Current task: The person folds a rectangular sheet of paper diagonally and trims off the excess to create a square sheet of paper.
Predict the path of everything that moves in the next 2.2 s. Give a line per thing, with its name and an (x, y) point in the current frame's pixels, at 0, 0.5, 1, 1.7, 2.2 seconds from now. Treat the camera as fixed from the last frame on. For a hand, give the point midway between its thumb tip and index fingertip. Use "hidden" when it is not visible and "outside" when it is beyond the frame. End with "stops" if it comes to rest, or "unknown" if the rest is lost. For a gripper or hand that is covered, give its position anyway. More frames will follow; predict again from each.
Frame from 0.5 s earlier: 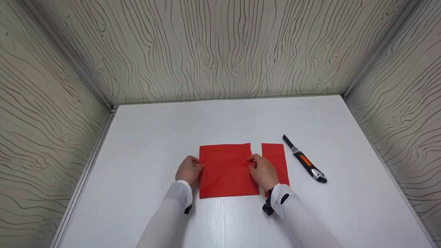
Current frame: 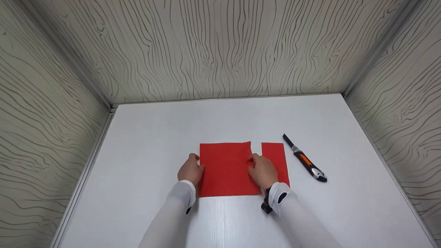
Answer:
left hand: (207, 167) (211, 165) (223, 187) stops
right hand: (253, 170) (253, 169) (253, 170) (229, 184) (225, 186)

